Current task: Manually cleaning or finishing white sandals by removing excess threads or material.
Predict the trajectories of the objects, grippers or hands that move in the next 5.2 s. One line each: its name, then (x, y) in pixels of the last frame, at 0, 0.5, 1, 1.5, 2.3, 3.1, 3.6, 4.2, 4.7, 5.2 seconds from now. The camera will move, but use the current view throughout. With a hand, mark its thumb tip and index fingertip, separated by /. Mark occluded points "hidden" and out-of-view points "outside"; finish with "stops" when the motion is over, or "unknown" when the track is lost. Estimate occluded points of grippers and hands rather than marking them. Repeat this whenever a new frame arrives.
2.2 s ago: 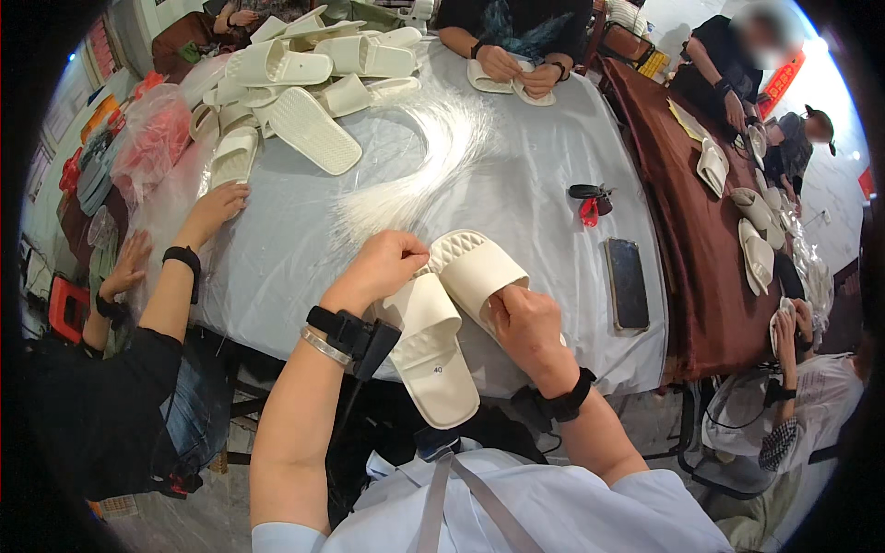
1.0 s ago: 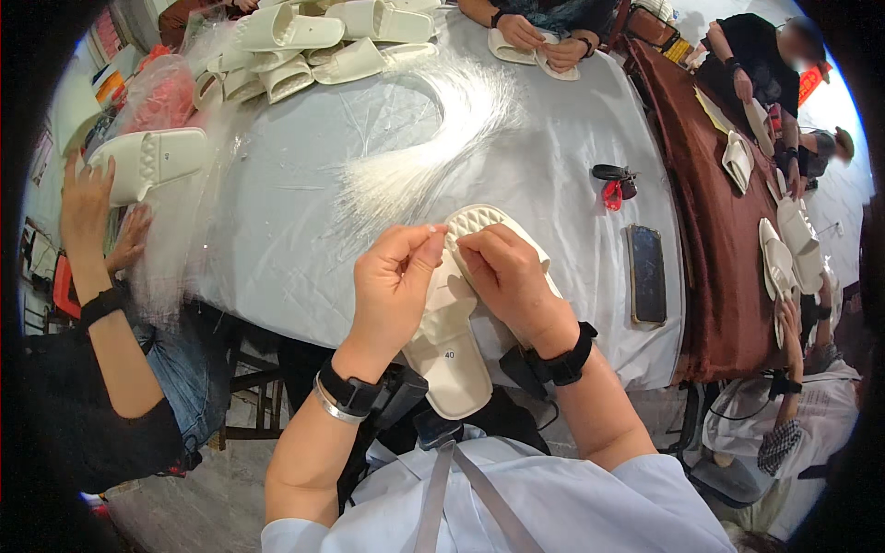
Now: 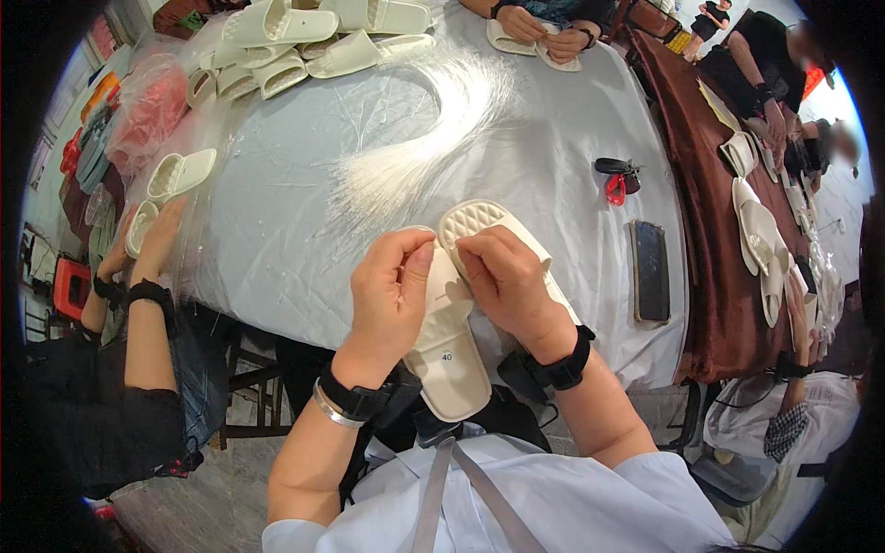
thin white plastic tie: (447, 242) (430, 274) (446, 270) (446, 266) stops
left hand: (432, 248)/(429, 243) (399, 272)/(400, 274) (433, 281)/(433, 270) (434, 272)/(431, 268) (439, 269)/(440, 263) (433, 258)/(430, 265) (441, 262)/(441, 264) (435, 254)/(436, 265) (431, 250)/(431, 264) (439, 257)/(438, 269)
right hand: (467, 257)/(465, 248) (456, 266)/(454, 257) (464, 263)/(459, 253) (464, 262)/(461, 254) (461, 274)/(455, 262) (460, 272)/(460, 264) (464, 279)/(460, 269) (457, 274)/(458, 268) (457, 274)/(462, 274) (457, 275)/(455, 270)

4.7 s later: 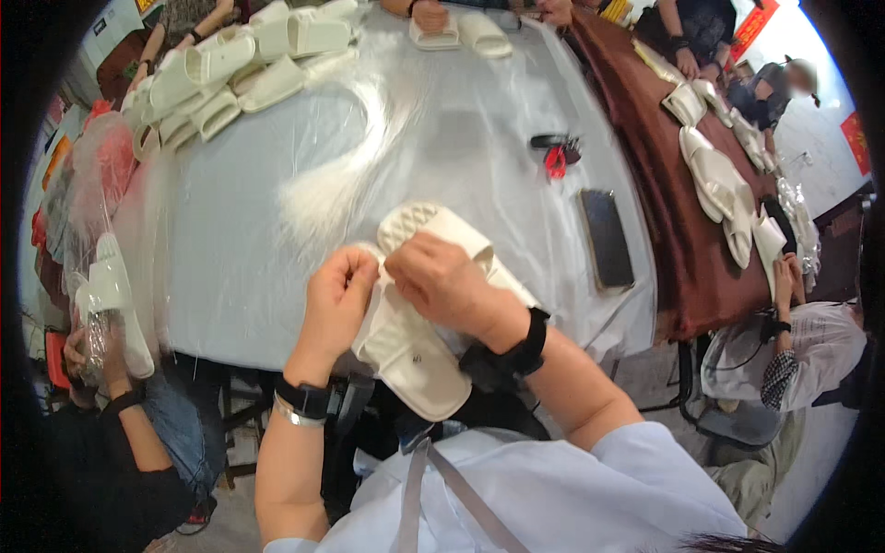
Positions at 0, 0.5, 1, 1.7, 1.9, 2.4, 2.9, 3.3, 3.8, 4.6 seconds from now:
white slide sandal: (404, 346) (404, 346) (404, 339) (425, 341) (397, 275) (228, 134) (233, 163) stops
white slide sandal: (459, 256) (459, 256) (436, 271) (462, 269) (417, 155) (165, 119) (182, 179) stops
white slide sandal: hidden hidden hidden hidden hidden (714, 172) (710, 167) (708, 161) (693, 189) (651, 177)
white slide sandal: hidden hidden hidden hidden hidden (738, 208) (731, 192) (729, 191) (697, 219) (676, 202)
left hand: (371, 260)/(374, 274) (380, 265)/(383, 278) (383, 280)/(369, 248) (431, 276)/(419, 265) (328, 180)/(341, 184) (162, 160)/(193, 158) (179, 208)/(194, 203) (195, 221)/(206, 215) (213, 222)/(223, 218) (222, 249)/(233, 244)
right hand: (401, 279)/(404, 278) (401, 280)/(397, 276) (419, 259)/(413, 242) (469, 314)/(460, 308) (554, 252)/(551, 249) (555, 268)/(559, 264) (708, 218)/(715, 204) (706, 198)/(713, 187) (678, 257)/(687, 245) (686, 239)/(702, 204)

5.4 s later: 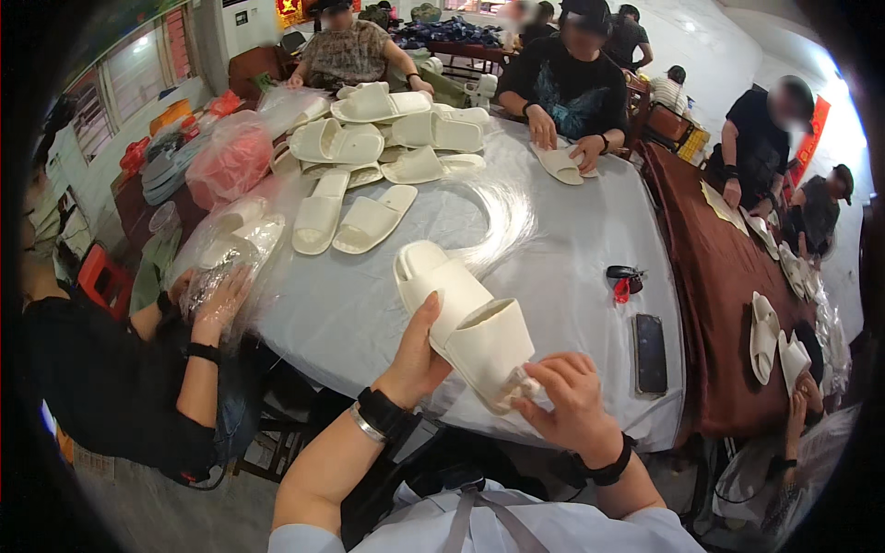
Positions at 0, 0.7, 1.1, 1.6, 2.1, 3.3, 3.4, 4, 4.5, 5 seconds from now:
white slide sandal: (442, 301) (445, 344) (487, 363) (495, 368) (473, 356) stops
white slide sandal: (487, 348) (507, 388) (565, 396) (563, 402) (536, 369) (526, 360) stops
left hand: (428, 291)/(464, 286) (418, 289)/(455, 299) (470, 320)/(485, 328) (488, 356)/(487, 320) (354, 313)/(343, 300) (313, 212)/(321, 226) (308, 253)/(312, 267) (383, 327)/(377, 310) (350, 306)/(345, 301) (252, 297)/(269, 298)
right hand: (516, 407)/(526, 360) (559, 384)/(537, 353) (615, 340)/(618, 311) (595, 395)/(602, 356) (581, 368)/(581, 338) (556, 344)/(551, 311) (537, 302)/(532, 273) (422, 284)/(386, 260) (435, 275)/(409, 258) (418, 260)/(395, 237)

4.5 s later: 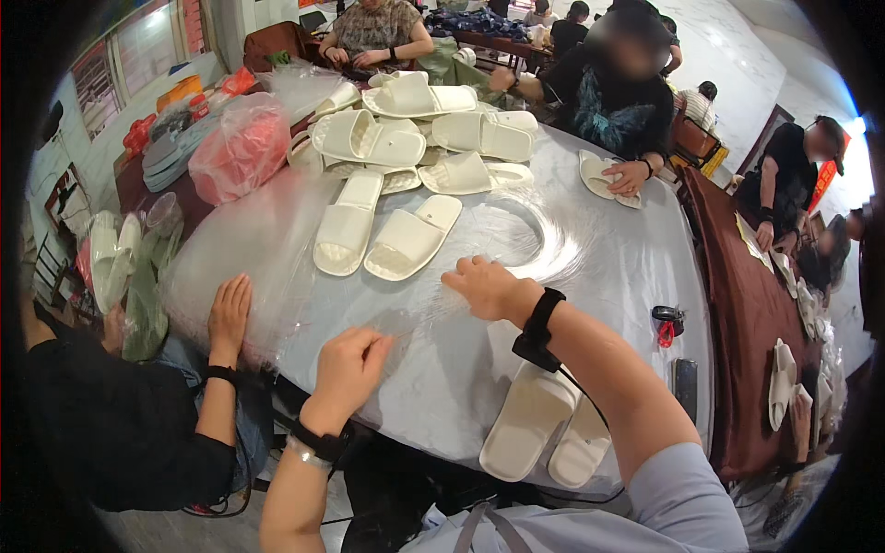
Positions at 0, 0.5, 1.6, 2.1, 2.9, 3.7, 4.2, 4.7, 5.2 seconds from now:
white slide sandal: (531, 415) (531, 415) (531, 415) (528, 420) (521, 408) (510, 401) (514, 404) (522, 415) (512, 440)
white slide sandal: (584, 435) (584, 435) (584, 435) (584, 435) (584, 435) (584, 435) (584, 435) (606, 410) (584, 408)
thin white plastic tie: hidden hidden (755, 491) (599, 429) (571, 437) (526, 400) (481, 346) (566, 382) (558, 383)
left hand: (389, 346)/(381, 337) (286, 379)/(307, 372) (627, 436)/(628, 421) (547, 385)/(537, 355) (472, 356)/(466, 345) (441, 386)/(434, 381) (477, 333)/(473, 345) (552, 356)/(540, 356) (554, 370)/(543, 368)
right hand: (477, 303)/(449, 281) (465, 290)/(440, 262) (720, 469)/(724, 449) (626, 437)/(626, 432) (589, 436)/(594, 439) (543, 420)/(546, 417) (551, 499)/(541, 488) (582, 422)/(584, 418) (563, 429)/(568, 424)

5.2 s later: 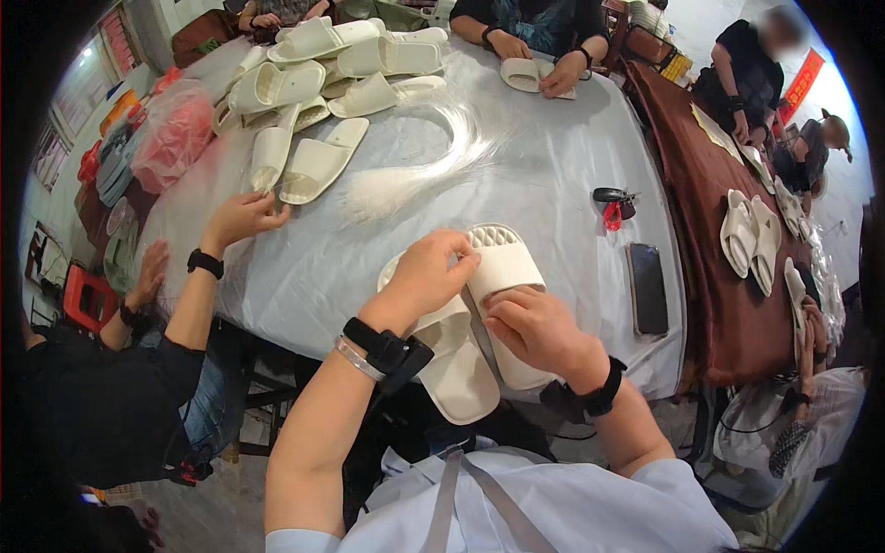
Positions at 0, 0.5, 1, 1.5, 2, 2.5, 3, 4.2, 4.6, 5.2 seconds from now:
white slide sandal: (445, 346) (445, 346) (445, 346) (445, 346) (416, 334) stops
white slide sandal: (509, 297) (491, 284) (491, 284) (491, 284) (483, 276) (484, 275) (493, 277) stops
thin white plastic tie: (478, 274) (479, 264) (535, 301) (498, 292) (419, 247) (429, 240) (455, 245) (428, 243) (431, 246) (404, 241)
left hand: (474, 261)/(464, 261) (464, 267)/(451, 270) (446, 255)/(431, 262) (448, 258)/(435, 265) (407, 231)/(402, 234) (424, 248)/(424, 229) (415, 240)/(412, 236) (417, 245)/(419, 243) (422, 243)/(427, 250) (368, 222)/(375, 224)
right hand: (492, 325)/(497, 318) (491, 291)/(489, 276) (547, 328)/(552, 334) (526, 329)/(534, 335) (497, 293)/(504, 295) (495, 291)/(500, 291) (507, 272)/(516, 273) (447, 256)/(438, 248) (446, 259)/(439, 251) (450, 258)/(443, 254)

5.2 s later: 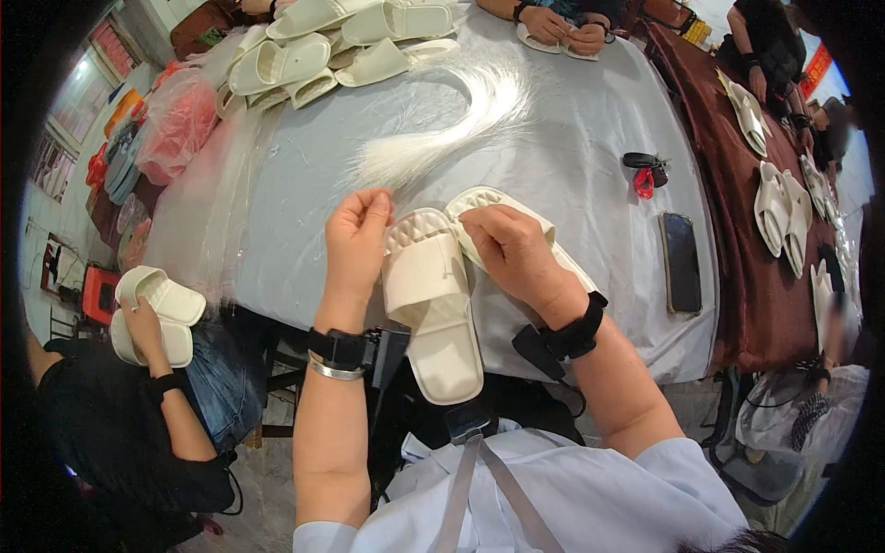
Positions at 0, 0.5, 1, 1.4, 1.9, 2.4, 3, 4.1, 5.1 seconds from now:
thin white plastic tie: (423, 213) (425, 218) (459, 225) (450, 219) (442, 221) (452, 219) stops
left hand: (383, 195)/(392, 196) (383, 227)/(381, 223) (458, 246)/(452, 224) (437, 221)/(439, 215) (423, 224)/(417, 212) (441, 218)/(443, 219) (446, 223)/(450, 225) (451, 220)/(457, 227) (451, 228)/(458, 220)

